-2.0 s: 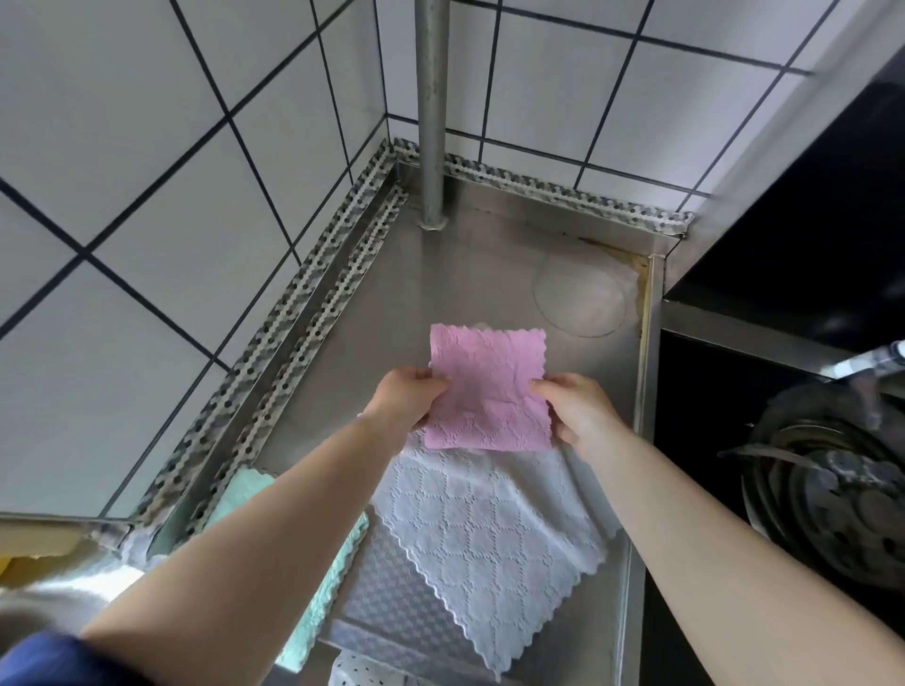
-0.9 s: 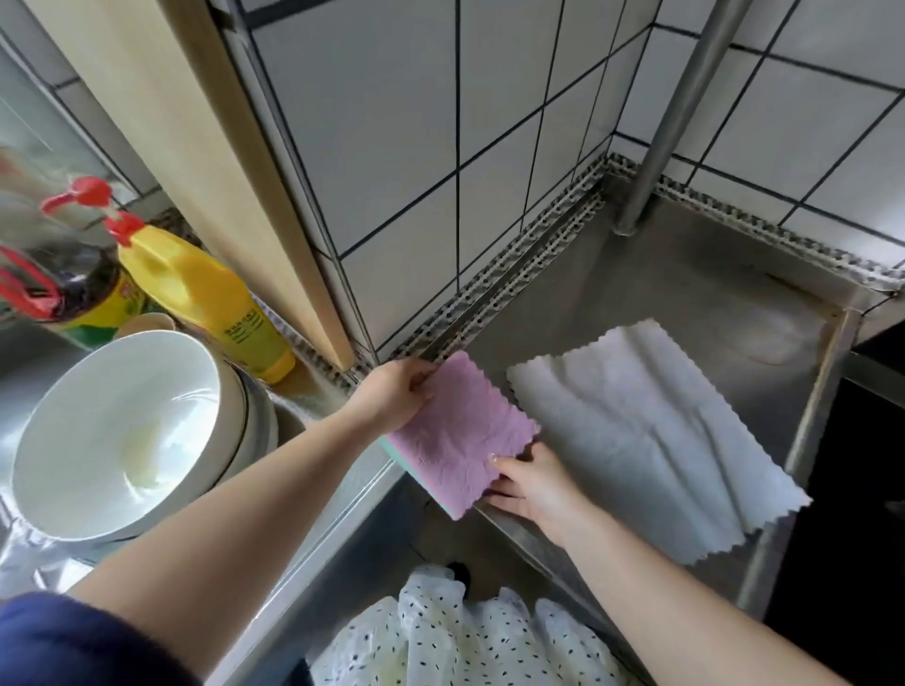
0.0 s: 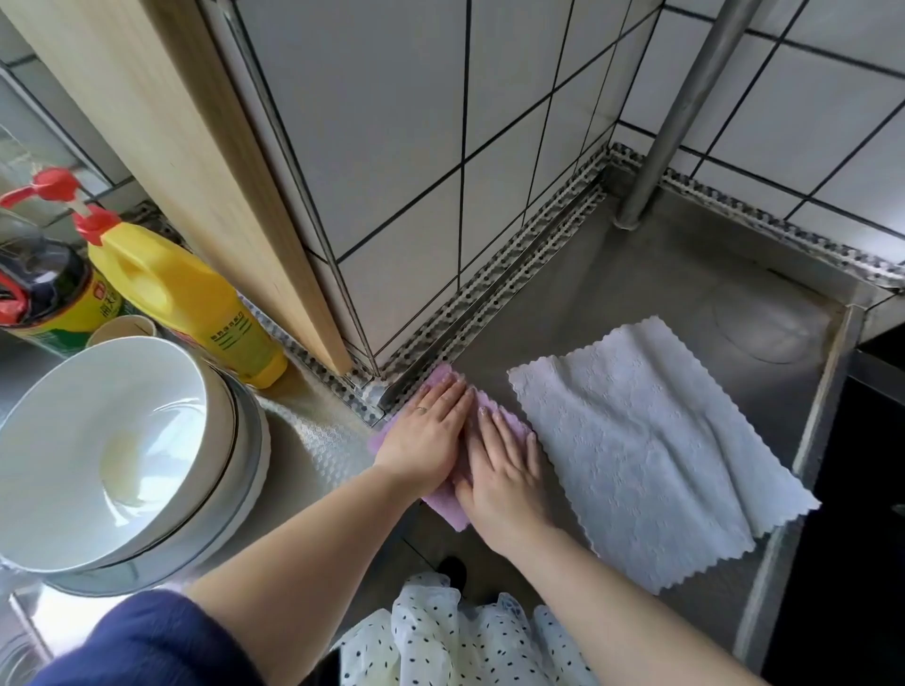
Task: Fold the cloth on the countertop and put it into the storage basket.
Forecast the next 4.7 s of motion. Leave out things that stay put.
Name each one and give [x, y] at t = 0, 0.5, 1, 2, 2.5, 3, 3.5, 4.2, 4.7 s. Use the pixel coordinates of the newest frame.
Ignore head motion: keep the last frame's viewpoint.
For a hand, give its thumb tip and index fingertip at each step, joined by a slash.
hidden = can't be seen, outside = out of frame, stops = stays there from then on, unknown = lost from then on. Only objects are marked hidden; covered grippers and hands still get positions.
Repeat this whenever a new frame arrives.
pink and grey two-sided cloth: [658, 446] [658, 446] [682, 431] [878, 265] [678, 434] [674, 431] [659, 423] [652, 426] [647, 420]
left hand: [465, 420]/[468, 381] [524, 426]/[526, 425] [545, 448]/[551, 446] [724, 223]/[720, 225] [586, 432]/[558, 431] [600, 358]/[588, 363] [595, 344]/[581, 350] [641, 418]/[638, 372] [637, 475]/[636, 469]
right hand: [457, 476]/[469, 432] [551, 482]/[569, 470] [644, 491]/[652, 502] outside [751, 518]/[752, 518] [781, 442]/[776, 445] [759, 421]/[760, 421] [667, 448]/[689, 421] [686, 404]/[679, 397]

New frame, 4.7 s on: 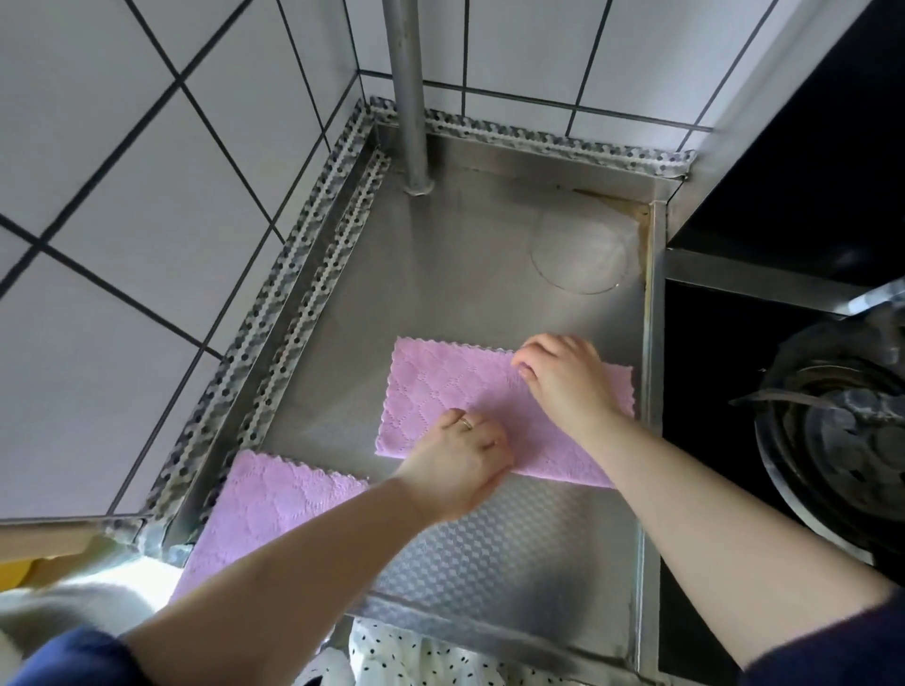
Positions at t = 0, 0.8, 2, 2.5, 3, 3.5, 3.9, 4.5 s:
pink and grey two-sided cloth: [498, 407] [497, 450] [513, 363] [515, 376] [513, 380] [513, 380] [513, 380] [502, 397]
left hand: [499, 478]/[498, 470] [411, 451]/[433, 443] [452, 366]/[455, 359] [462, 388]/[472, 364] [473, 382]/[478, 359] [493, 370]/[480, 322] [475, 377]/[451, 327] [440, 372]/[433, 330]
right hand: [529, 374]/[519, 370] [559, 454]/[560, 455] [574, 372]/[571, 365] [572, 392]/[551, 370] [552, 380]/[551, 349] [514, 391]/[533, 350] [556, 381]/[597, 343] [542, 396]/[543, 378]

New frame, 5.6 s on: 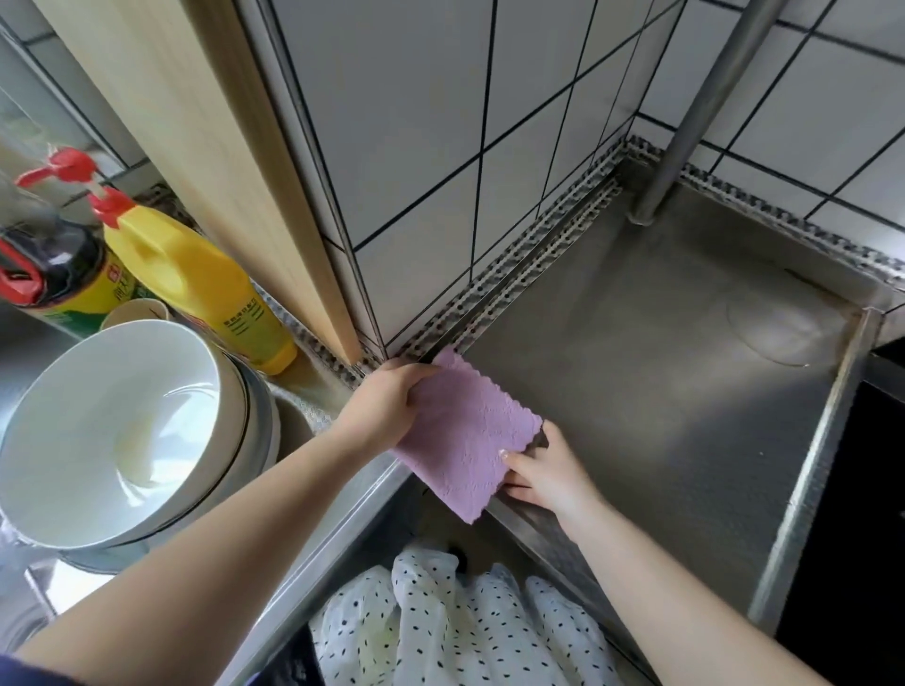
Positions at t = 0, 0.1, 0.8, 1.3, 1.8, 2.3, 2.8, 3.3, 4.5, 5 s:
pink and grey two-sided cloth: [464, 431] [467, 432] [465, 432] [459, 433] [489, 440] [648, 558] outside outside hidden hidden
left hand: [393, 395]/[439, 364] [404, 397]/[438, 365] [467, 432]/[469, 385] [396, 405]/[392, 400] [450, 417]/[441, 429] [645, 541]/[622, 522] outside outside unknown
right hand: [497, 451]/[516, 422] [511, 440]/[545, 404] [460, 468]/[484, 415] [503, 462]/[505, 457] [533, 458]/[535, 459] [711, 622]/[712, 604] outside outside unknown

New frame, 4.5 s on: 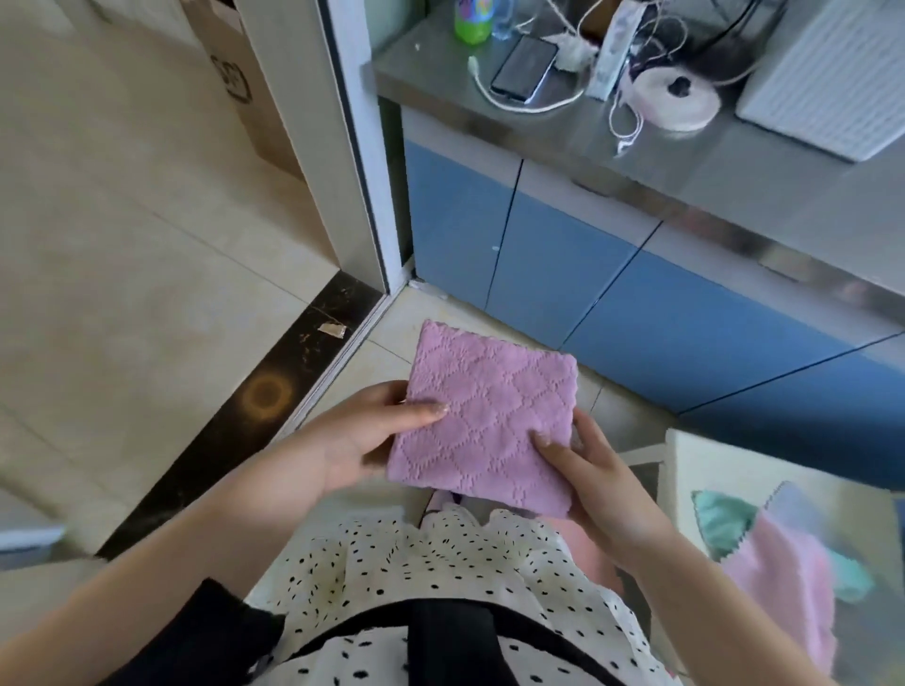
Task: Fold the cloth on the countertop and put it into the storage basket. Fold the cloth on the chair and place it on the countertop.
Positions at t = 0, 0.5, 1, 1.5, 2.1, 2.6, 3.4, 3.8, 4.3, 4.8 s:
pink and grey two-sided cloth: [485, 417] [601, 239] [749, 84] outside outside [835, 37] [791, 64] [807, 49] outside outside
left hand: [446, 410]/[450, 396] [575, 207]/[583, 215] [740, 28]/[735, 53] outside outside [818, 13]/[791, 30] [781, 49]/[751, 73] [809, 17]/[783, 47] outside outside
right hand: [533, 434]/[538, 399] [651, 243]/[655, 236] [797, 85]/[795, 101] outside outside [869, 45]/[859, 60] [829, 58]/[819, 73] [846, 44]/[840, 67] outside outside

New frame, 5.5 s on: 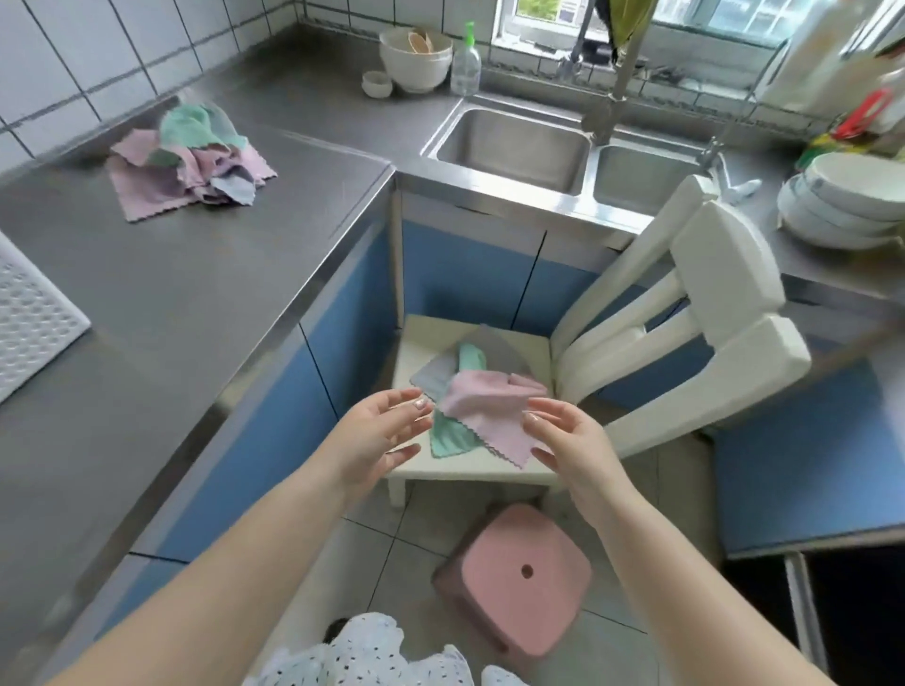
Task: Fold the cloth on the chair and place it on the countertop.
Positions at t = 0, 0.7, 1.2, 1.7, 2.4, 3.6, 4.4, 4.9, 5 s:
pink and green two-sided cloth: [495, 409] [495, 409] [495, 409] [492, 408] [499, 366] [489, 368] [474, 378] stops
left hand: [426, 401]/[427, 393] [442, 351]/[440, 346] [457, 389]/[454, 380] [465, 421]/[471, 408] [471, 375]/[468, 371] [449, 373]/[457, 373] [429, 357]/[426, 365] [425, 362]/[414, 354] [435, 361]/[429, 347]
right hand: [525, 417]/[523, 403] [510, 393]/[511, 384] [501, 422]/[500, 419] [492, 443]/[495, 440] [514, 343]/[513, 345] [540, 369]/[536, 367] [507, 346]/[510, 349] [507, 343]/[509, 336] [493, 346]/[494, 336]

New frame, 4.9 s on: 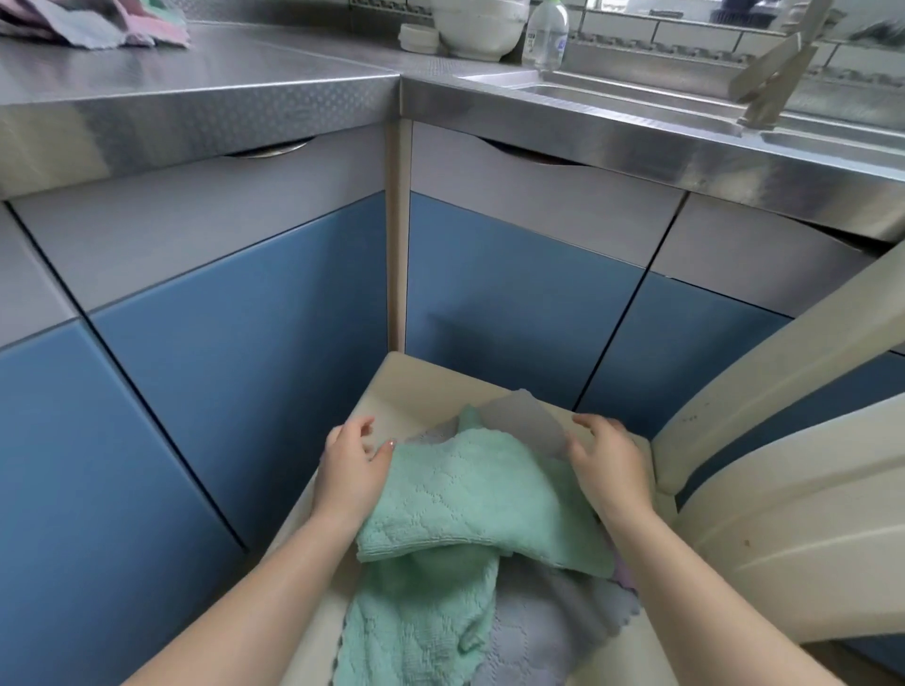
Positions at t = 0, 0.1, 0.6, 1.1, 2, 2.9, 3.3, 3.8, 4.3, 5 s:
pink and green two-sided cloth: [481, 498] [478, 501] [478, 501] [460, 507] [491, 459] outside outside outside [561, 659] [560, 615]
left hand: [387, 439]/[371, 420] [401, 440]/[398, 405] [461, 509]/[438, 453] [413, 551]/[425, 553] [408, 458]/[423, 446] [505, 642]/[526, 595] [487, 679]/[502, 611] outside [509, 622]/[511, 589] [538, 578]/[529, 523]
right hand: [568, 431]/[574, 419] [539, 429]/[542, 410] [493, 516]/[513, 466] [471, 448]/[472, 436] [521, 381]/[530, 380] [594, 643]/[600, 576] outside/[595, 660] outside [643, 665]/[637, 653] [627, 636]/[639, 601]

